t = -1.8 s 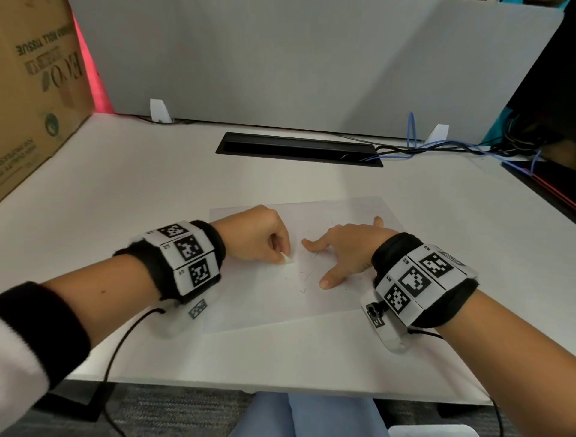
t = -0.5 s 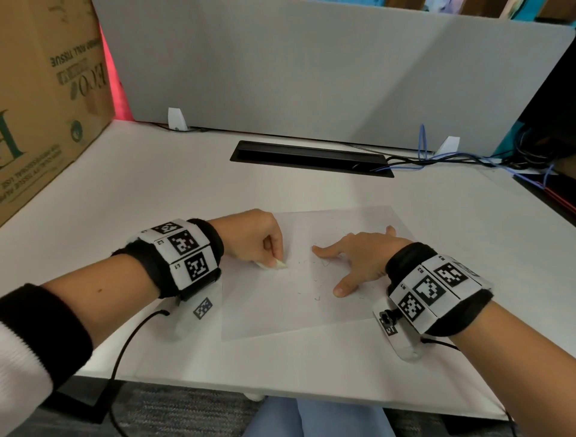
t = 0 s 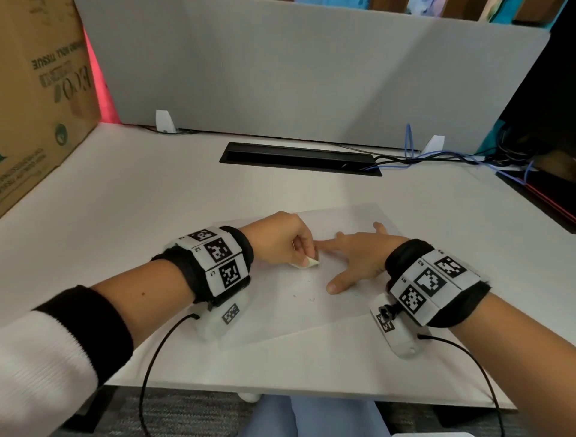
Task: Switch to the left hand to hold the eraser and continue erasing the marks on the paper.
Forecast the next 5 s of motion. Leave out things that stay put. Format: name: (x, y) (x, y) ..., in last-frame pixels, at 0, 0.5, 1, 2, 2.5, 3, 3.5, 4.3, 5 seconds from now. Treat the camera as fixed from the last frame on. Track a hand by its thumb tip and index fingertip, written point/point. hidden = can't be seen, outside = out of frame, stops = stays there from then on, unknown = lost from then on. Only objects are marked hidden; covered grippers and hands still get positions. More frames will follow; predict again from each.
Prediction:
small white eraser: (311, 262) (323, 279) (315, 288) (318, 272) (315, 290) (321, 271) (321, 272) (300, 251) (316, 274)
left hand: (309, 261)/(315, 258) (323, 281)/(328, 279) (314, 286)/(323, 284) (317, 272)/(324, 273) (313, 285)/(322, 285) (321, 271)/(330, 274) (320, 274)/(328, 274) (300, 252)/(305, 249) (315, 274)/(320, 274)
right hand: (323, 288)/(308, 239) (343, 293)/(323, 244) (342, 294)/(323, 243) (343, 294)/(322, 245) stops

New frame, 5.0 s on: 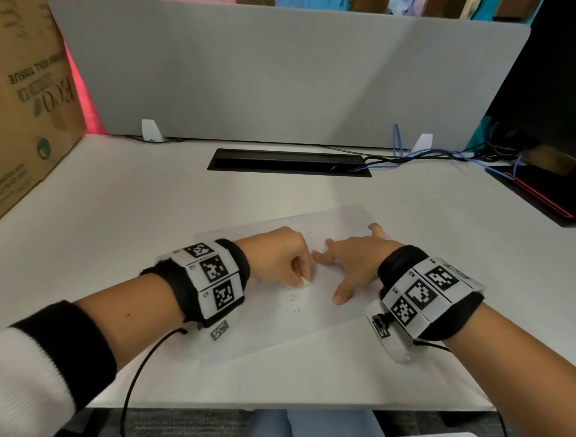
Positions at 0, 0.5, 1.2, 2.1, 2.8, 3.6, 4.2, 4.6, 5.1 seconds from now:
small white eraser: (305, 281) (306, 291) (304, 251) (309, 261) (309, 266) (310, 254) (309, 263) (311, 256) (298, 265)
left hand: (304, 280)/(310, 280) (306, 290)/(313, 289) (302, 250)/(308, 248) (311, 262)/(316, 260) (306, 266)/(313, 262) (308, 255)/(312, 250) (307, 263)/(313, 261) (308, 257)/(314, 253) (300, 263)/(300, 264)
right hand: (331, 301)/(311, 254) (332, 301)/(311, 257) (323, 284)/(327, 249) (321, 288)/(311, 251) (322, 289)/(315, 248) (321, 288)/(316, 253) stops

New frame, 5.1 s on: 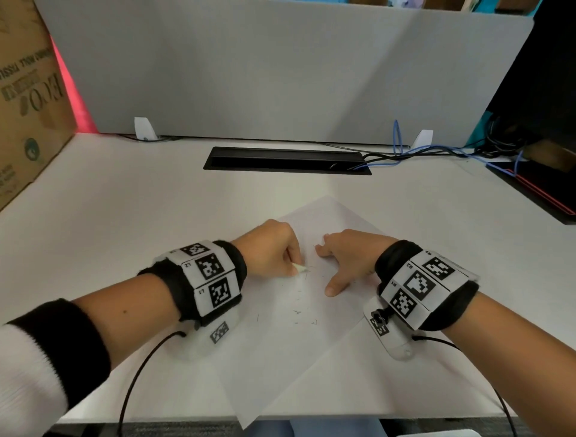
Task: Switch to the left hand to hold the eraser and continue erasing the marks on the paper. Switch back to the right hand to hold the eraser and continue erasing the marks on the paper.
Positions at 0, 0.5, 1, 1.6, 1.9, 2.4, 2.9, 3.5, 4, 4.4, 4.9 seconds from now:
small white eraser: (299, 268) (302, 262) (310, 276) (298, 258) (309, 259) (321, 258) (319, 264) (317, 271) (317, 258) (318, 252) (315, 248)
left hand: (301, 266)/(300, 267) (305, 259)/(296, 263) (315, 274)/(309, 278) (296, 265)/(299, 248) (308, 268)/(302, 237) (299, 286)/(311, 248) (304, 294)/(306, 243) (305, 295)/(306, 243) (304, 294)/(307, 243) (304, 295)/(307, 244) (305, 293)/(302, 241)
right hand: (324, 294)/(320, 254) (323, 293)/(322, 258) (324, 292)/(323, 258) (331, 255)/(330, 256) (310, 258)/(308, 252) (323, 255)/(315, 252) (319, 263)/(312, 269) (317, 273)/(313, 280) (317, 258)/(310, 266) (318, 252)/(313, 262) (315, 254)/(305, 250)

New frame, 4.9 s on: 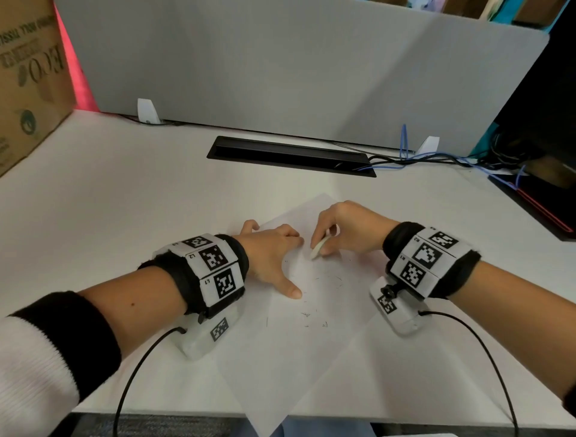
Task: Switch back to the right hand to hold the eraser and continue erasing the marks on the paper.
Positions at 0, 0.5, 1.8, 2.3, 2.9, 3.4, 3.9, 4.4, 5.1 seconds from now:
small white eraser: (319, 247) (311, 255) (330, 262) (311, 254) (324, 259) (321, 257) (340, 247) (346, 256) (347, 270)
left hand: (306, 292)/(305, 239) (306, 294)/(304, 239) (305, 294)/(303, 237) (305, 295)/(305, 240) (304, 295)/(303, 237) (304, 294)/(303, 239) (303, 294)/(304, 236) (294, 294)/(312, 245) (322, 300)/(326, 244)
right hand: (318, 253)/(309, 248) (310, 254)/(301, 257) (327, 261)/(320, 266) (309, 253)/(302, 256) (321, 261)/(316, 263) (323, 256)/(315, 260) (338, 249)/(334, 251) (343, 258)/(339, 250) (349, 273)/(341, 267)

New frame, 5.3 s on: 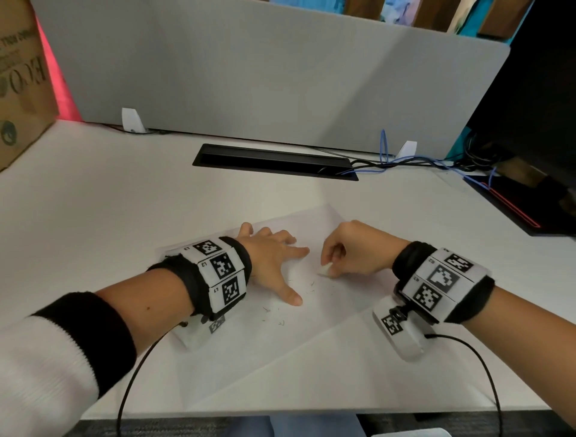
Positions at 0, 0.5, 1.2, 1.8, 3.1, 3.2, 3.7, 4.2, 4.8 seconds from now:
small white eraser: (324, 269) (311, 276) (319, 251) (304, 234) (339, 252) (341, 259) (331, 288) (319, 263) (326, 254)
left hand: (303, 302)/(310, 246) (291, 303)/(287, 242) (290, 294)/(288, 237) (302, 277)/(288, 233) (300, 278)/(310, 233) (300, 277)/(310, 232) (300, 278)/(309, 233) (286, 285)/(293, 241) (284, 294)/(292, 241)
right hand: (327, 271)/(321, 266) (312, 280)/(306, 276) (324, 257)/(317, 250) (305, 233)/(301, 229) (340, 247)/(334, 245) (339, 254)/(335, 254) (331, 281)/(323, 284) (321, 260)/(315, 256) (326, 255)/(323, 248)

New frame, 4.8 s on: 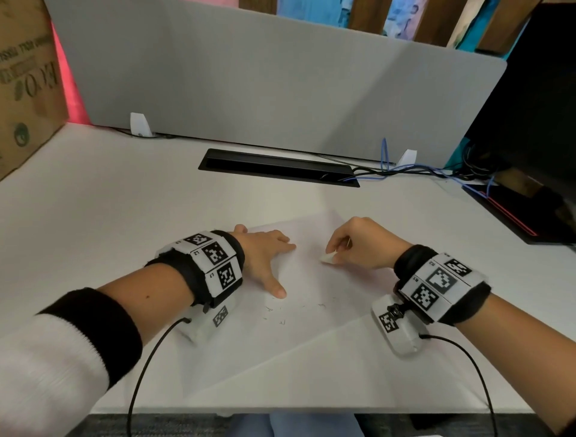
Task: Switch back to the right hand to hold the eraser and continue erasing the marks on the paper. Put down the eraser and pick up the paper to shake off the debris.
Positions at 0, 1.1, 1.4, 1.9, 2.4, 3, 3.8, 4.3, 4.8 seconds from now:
small white eraser: (328, 258) (355, 255) (344, 267) (305, 218) (268, 205) (286, 214) (294, 229) (306, 231) (317, 257)
white sheet of paper: (277, 287) (277, 287) (277, 287) (277, 287) (277, 287) (277, 287) (281, 291) (288, 290) (290, 290)
left hand: (287, 296)/(295, 244) (313, 282)/(318, 243) (303, 285)/(315, 246) (288, 229)/(289, 215) (268, 205)/(263, 209) (283, 219)/(277, 218) (278, 260)/(262, 234) (279, 259)/(293, 233) (290, 268)/(289, 241)
right hand: (328, 259)/(326, 251) (348, 256)/(353, 252) (343, 265)/(344, 262) (314, 221)/(313, 219) (314, 220)/(312, 224) (291, 217)/(285, 214) (296, 225)/(286, 226) (306, 226)/(302, 224) (313, 258)/(314, 255)

